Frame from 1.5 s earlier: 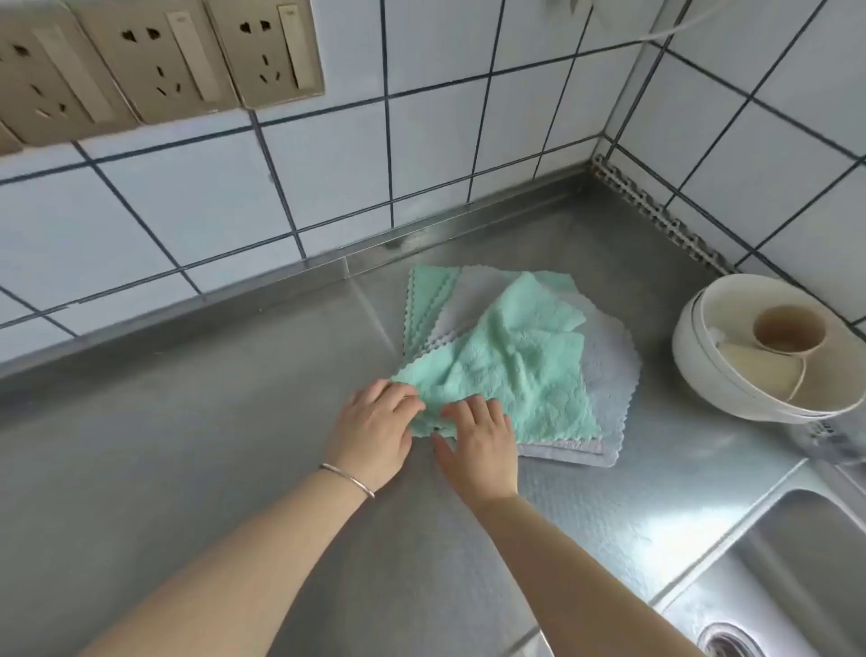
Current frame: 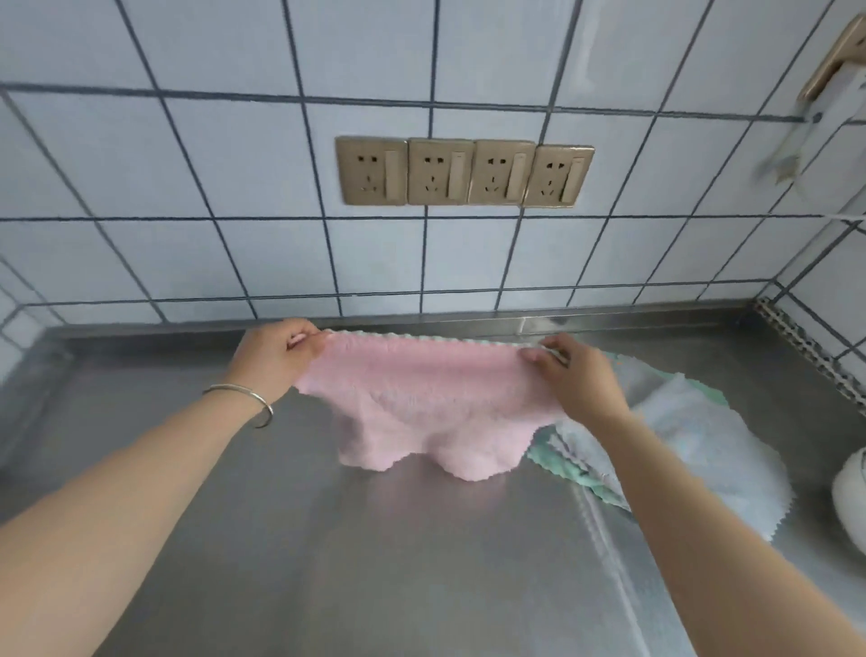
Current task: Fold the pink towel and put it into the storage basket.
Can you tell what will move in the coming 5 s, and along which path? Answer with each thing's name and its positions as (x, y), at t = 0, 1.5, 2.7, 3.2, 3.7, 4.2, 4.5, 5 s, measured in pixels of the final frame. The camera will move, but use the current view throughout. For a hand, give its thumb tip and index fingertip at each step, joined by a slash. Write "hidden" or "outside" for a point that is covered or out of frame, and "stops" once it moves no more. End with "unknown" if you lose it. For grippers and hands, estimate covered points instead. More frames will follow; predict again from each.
pink and green towel: (433, 400) (307, 481) (312, 475) (306, 478) (304, 472) (309, 534) (319, 509) (326, 499)
left hand: (325, 334)/(321, 346) (209, 451)/(210, 459) (272, 506)/(262, 477) (243, 618)/(250, 585) (187, 560)/(227, 530) (194, 567)/(162, 570) (227, 486)/(208, 499) (240, 463)/(238, 469)
right hand: (527, 347)/(534, 356) (403, 453)/(404, 460) (343, 491)/(375, 450) (325, 601)/(347, 574) (390, 538)/(369, 522) (404, 545)/(405, 540) (408, 472)/(411, 474) (416, 459)/(420, 476)

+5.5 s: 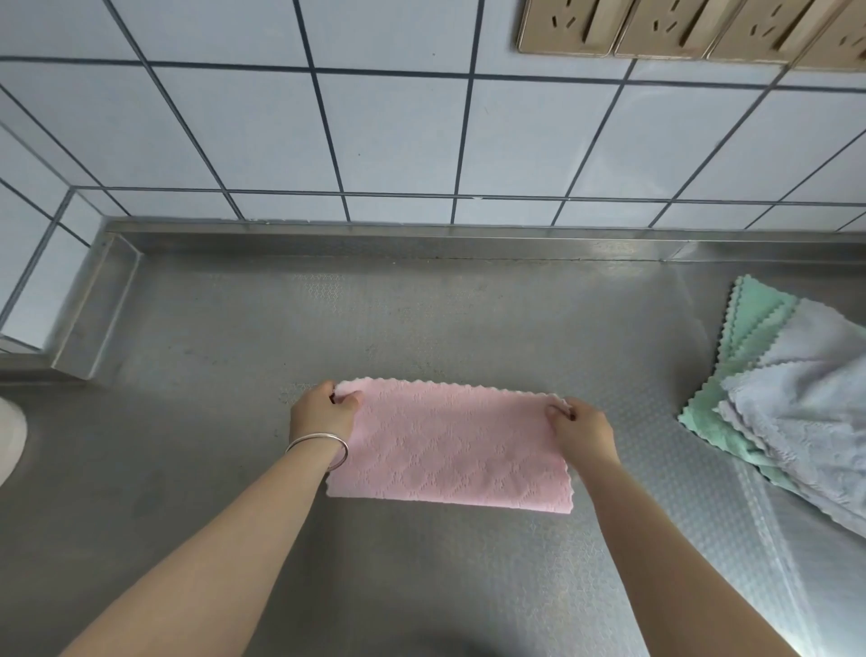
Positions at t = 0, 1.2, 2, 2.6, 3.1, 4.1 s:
pink and green towel: (452, 444) (449, 445) (403, 435) (395, 432) (395, 436) (389, 437)
left hand: (353, 392)/(344, 407) (461, 490)/(451, 412) (481, 404)/(488, 436) (357, 389)/(362, 409) (354, 410)/(352, 410) (332, 419)/(329, 400)
right hand: (559, 407)/(562, 429) (550, 458)/(556, 483) (472, 435)/(476, 422) (413, 519)/(412, 436) (411, 510)/(404, 452) (410, 458)/(411, 427)

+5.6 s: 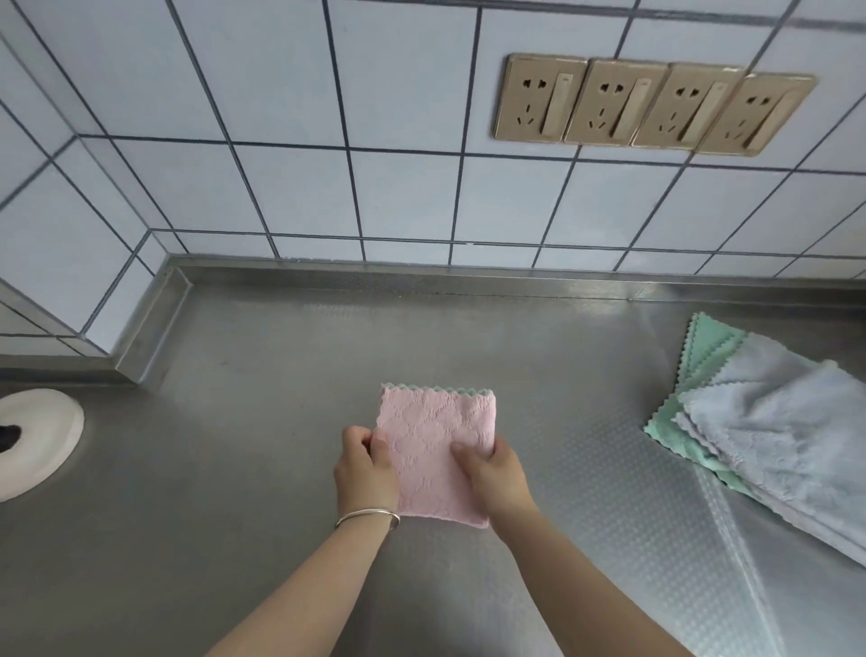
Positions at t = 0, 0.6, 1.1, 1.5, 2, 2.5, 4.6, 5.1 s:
pink and green towel: (436, 451) (524, 587) hidden hidden hidden hidden hidden hidden
left hand: (373, 431)/(374, 442) (500, 533)/(483, 563) unknown
right hand: (455, 443)/(461, 436) (589, 629)/(571, 634) unknown

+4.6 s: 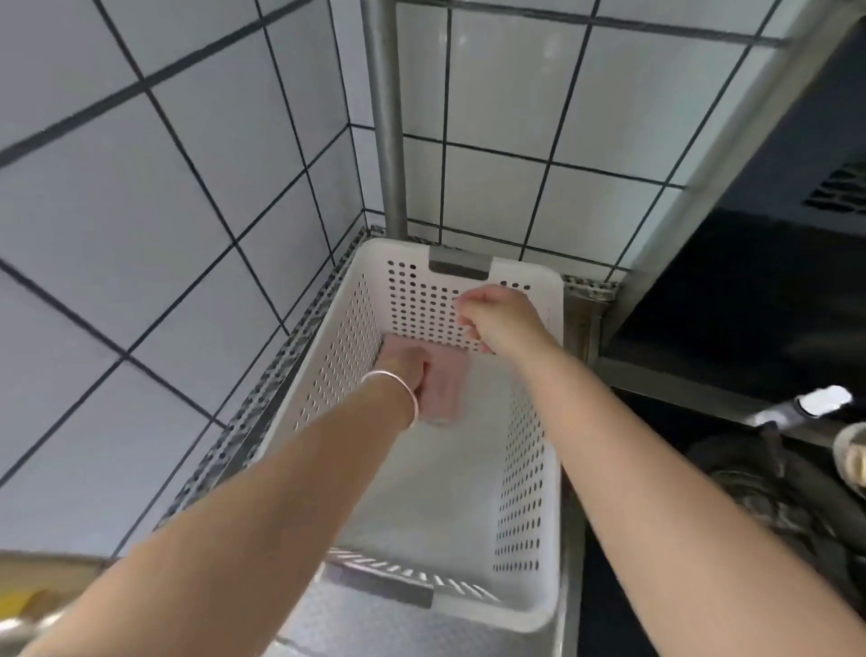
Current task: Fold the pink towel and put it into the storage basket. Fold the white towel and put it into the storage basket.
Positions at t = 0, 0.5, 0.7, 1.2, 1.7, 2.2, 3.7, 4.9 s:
white perforated storage basket: (426, 433) (426, 433) (409, 424) (408, 432) (376, 482) outside hidden hidden
left hand: (427, 360)/(435, 355) (339, 471)/(328, 451) (339, 526)/(275, 562) (331, 540)/(361, 549) (176, 650)/outside unknown
right hand: (455, 302)/(446, 311) (481, 304)/(472, 308) (490, 267)/(477, 267) (451, 266)/(447, 250) (435, 300)/(454, 323) outside unknown

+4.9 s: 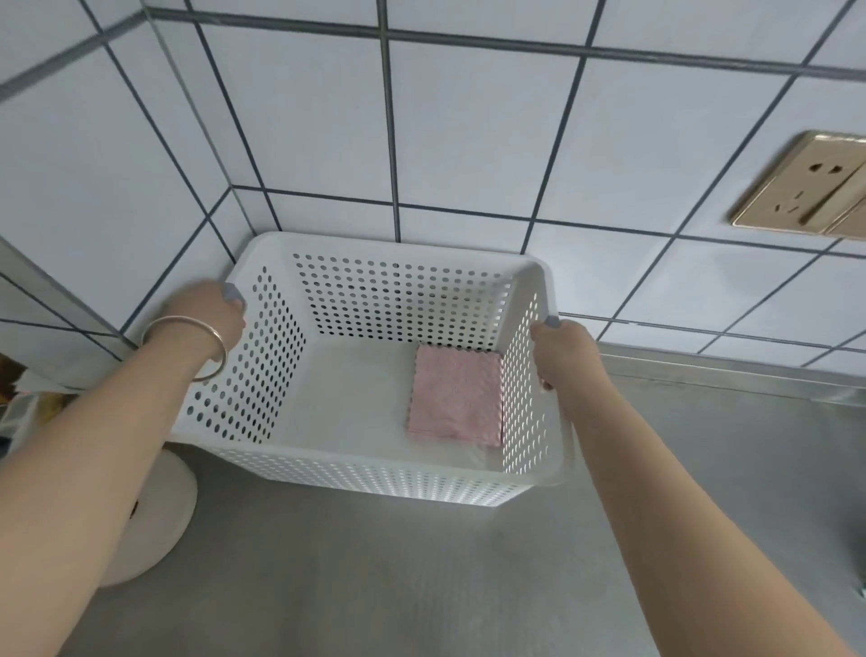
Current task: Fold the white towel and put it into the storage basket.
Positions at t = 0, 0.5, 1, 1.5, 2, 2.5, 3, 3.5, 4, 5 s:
white and purple towel: outside outside outside outside outside outside outside (865, 478) (689, 573) (664, 617)
white perforated storage basket: (386, 379) (386, 375) (365, 357) stops
left hand: (210, 321)/(231, 321) (228, 308)/(240, 321) (484, 277)/(503, 236) outside outside outside outside (768, 351)/(743, 337) outside (562, 479)/(554, 483)
right hand: (536, 323)/(533, 340) (545, 329)/(537, 345) (708, 482)/(695, 476) outside outside outside outside outside outside (786, 546)/(773, 556)

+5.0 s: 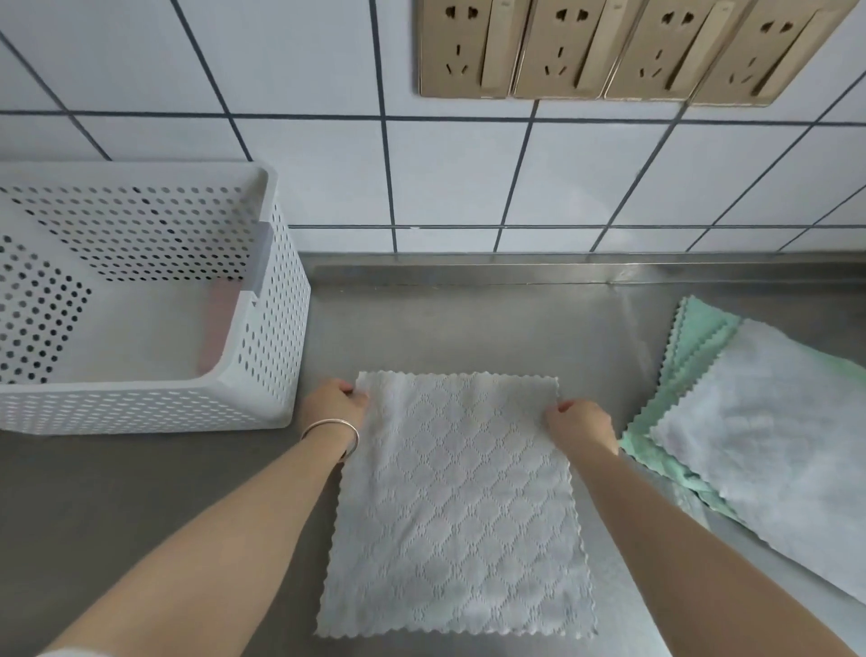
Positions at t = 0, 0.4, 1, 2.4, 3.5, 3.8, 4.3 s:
white and purple towel: (457, 494) (457, 493) (456, 489) (470, 495) (473, 472) (469, 473) (445, 469)
left hand: (358, 390)/(357, 396) (357, 388)/(341, 388) (378, 544)/(356, 471) (361, 469)/(372, 465) (435, 468)/(425, 425) (468, 514)/(461, 464) (497, 445)/(486, 423)
right hand: (557, 414)/(550, 425) (567, 410)/(575, 414) (540, 577)/(560, 555) (575, 481)/(572, 481) (574, 461)/(595, 461) (567, 489)/(592, 484) (542, 478)/(547, 467)

